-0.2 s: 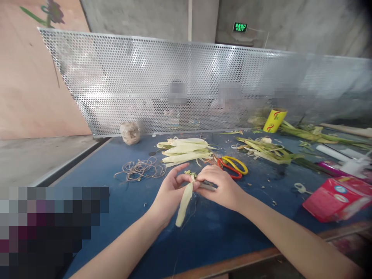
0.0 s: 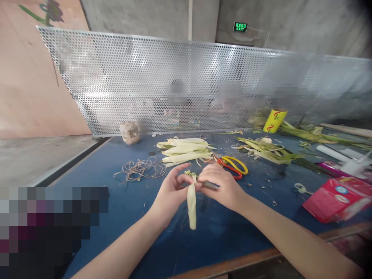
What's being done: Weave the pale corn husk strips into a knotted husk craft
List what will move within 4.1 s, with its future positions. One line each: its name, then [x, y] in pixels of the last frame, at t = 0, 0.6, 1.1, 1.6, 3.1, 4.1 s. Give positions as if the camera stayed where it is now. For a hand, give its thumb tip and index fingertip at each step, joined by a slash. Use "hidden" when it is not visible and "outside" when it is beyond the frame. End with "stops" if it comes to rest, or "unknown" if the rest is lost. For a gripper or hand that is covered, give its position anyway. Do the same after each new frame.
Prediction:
pale knotted corn husk piece: [192, 186] [196, 182] [199, 183] [198, 182] [197, 185] [200, 184]
left hand: [202, 185]/[191, 166] [191, 179]/[190, 165] [202, 186]/[187, 161] [201, 185]/[189, 161] [200, 185]/[188, 159] [203, 190]/[193, 164]
right hand: [196, 187]/[197, 186] [201, 178]/[198, 177] [204, 177]/[195, 178] [202, 179]/[197, 182] [202, 182]/[202, 191] [205, 176]/[205, 181]

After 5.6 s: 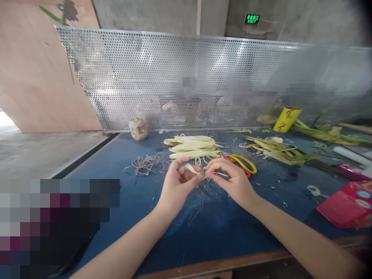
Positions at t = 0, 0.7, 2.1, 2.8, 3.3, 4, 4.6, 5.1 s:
right hand: [208, 174]/[209, 176] [208, 174]/[208, 175] [206, 176]/[205, 163] [205, 181]/[211, 185] [203, 178]/[202, 176] [205, 179]/[209, 179] [208, 173]/[218, 178] [209, 176]/[218, 177]

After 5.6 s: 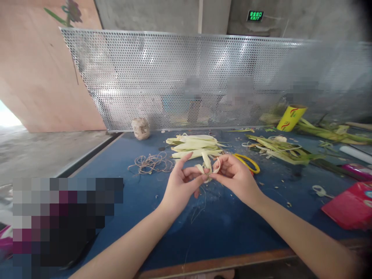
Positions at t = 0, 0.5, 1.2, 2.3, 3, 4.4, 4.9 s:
pale knotted corn husk piece: [208, 173] [207, 173] [205, 175] [210, 189] [207, 184] [210, 180] [209, 180]
left hand: [210, 176]/[192, 154] [210, 177]/[186, 155] [204, 170]/[190, 155] [212, 185]/[192, 156] [212, 180]/[199, 160] [208, 178]/[202, 164] [207, 178]/[203, 164]
right hand: [210, 175]/[218, 170] [211, 175]/[211, 166] [215, 173]/[210, 166] [211, 196]/[205, 190] [213, 197]/[212, 196] [218, 184]/[219, 185] [216, 184]/[217, 185]

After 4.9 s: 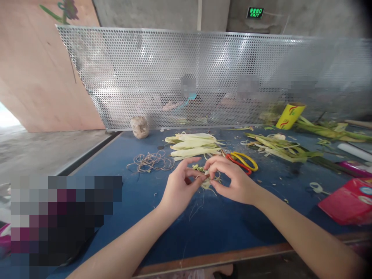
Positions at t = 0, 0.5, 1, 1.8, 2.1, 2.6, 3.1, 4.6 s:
pale knotted corn husk piece: [207, 178] [207, 180] [208, 180] [208, 178] [205, 178] [202, 176] [203, 170] [208, 167]
left hand: [205, 176]/[200, 162] [205, 177]/[200, 162] [206, 177]/[201, 162] [206, 175]/[199, 161] [206, 173]/[199, 161] [205, 171]/[197, 160] [203, 167]/[193, 156] [197, 174]/[199, 164]
right hand: [214, 182]/[214, 182] [214, 183]/[215, 183] [215, 182]/[215, 184] [208, 184]/[206, 176] [209, 179]/[208, 178] [208, 180]/[204, 181] [200, 183]/[204, 185] [202, 177]/[200, 174]

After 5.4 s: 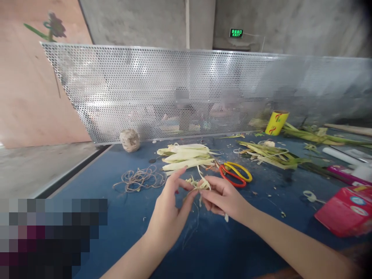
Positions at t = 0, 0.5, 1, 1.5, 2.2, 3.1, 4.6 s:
pale knotted corn husk piece: [202, 185] [205, 184] [199, 194] [199, 201] [202, 188] [203, 187] [196, 188]
left hand: [191, 194]/[186, 171] [195, 187]/[184, 168] [199, 189]/[184, 165] [194, 183]/[179, 164] [202, 195]/[190, 173] [202, 195]/[183, 166] [198, 191]/[180, 162]
right hand: [198, 191]/[200, 195] [204, 181]/[210, 189] [197, 195]/[203, 204] [198, 198]/[197, 210] [200, 185]/[205, 194] [199, 192]/[201, 189] [202, 190]/[200, 174]

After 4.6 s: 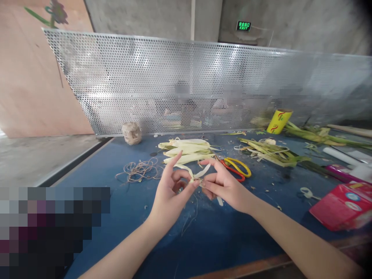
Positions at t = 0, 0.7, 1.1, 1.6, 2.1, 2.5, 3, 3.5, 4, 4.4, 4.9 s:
pale knotted corn husk piece: [196, 179] [204, 191] [206, 192] [205, 189] [204, 190] [208, 194] [193, 173] [200, 177] [198, 182] [203, 179] [203, 180]
left hand: [198, 181]/[181, 154] [205, 195]/[190, 157] [205, 196]/[193, 160] [207, 194]/[185, 156] [207, 195]/[189, 157] [210, 201]/[193, 158] [195, 178]/[175, 153] [193, 178]/[179, 156] [193, 176]/[179, 157] [197, 180]/[174, 152] [195, 176]/[176, 152]
right hand: [201, 181]/[200, 167] [202, 186]/[208, 187] [207, 182]/[208, 186] [208, 179]/[209, 182] [206, 182]/[207, 186] [208, 178]/[209, 183] [201, 194]/[191, 174] [202, 180]/[195, 174] [201, 186]/[199, 186] [204, 176]/[203, 184] [203, 182]/[203, 185]

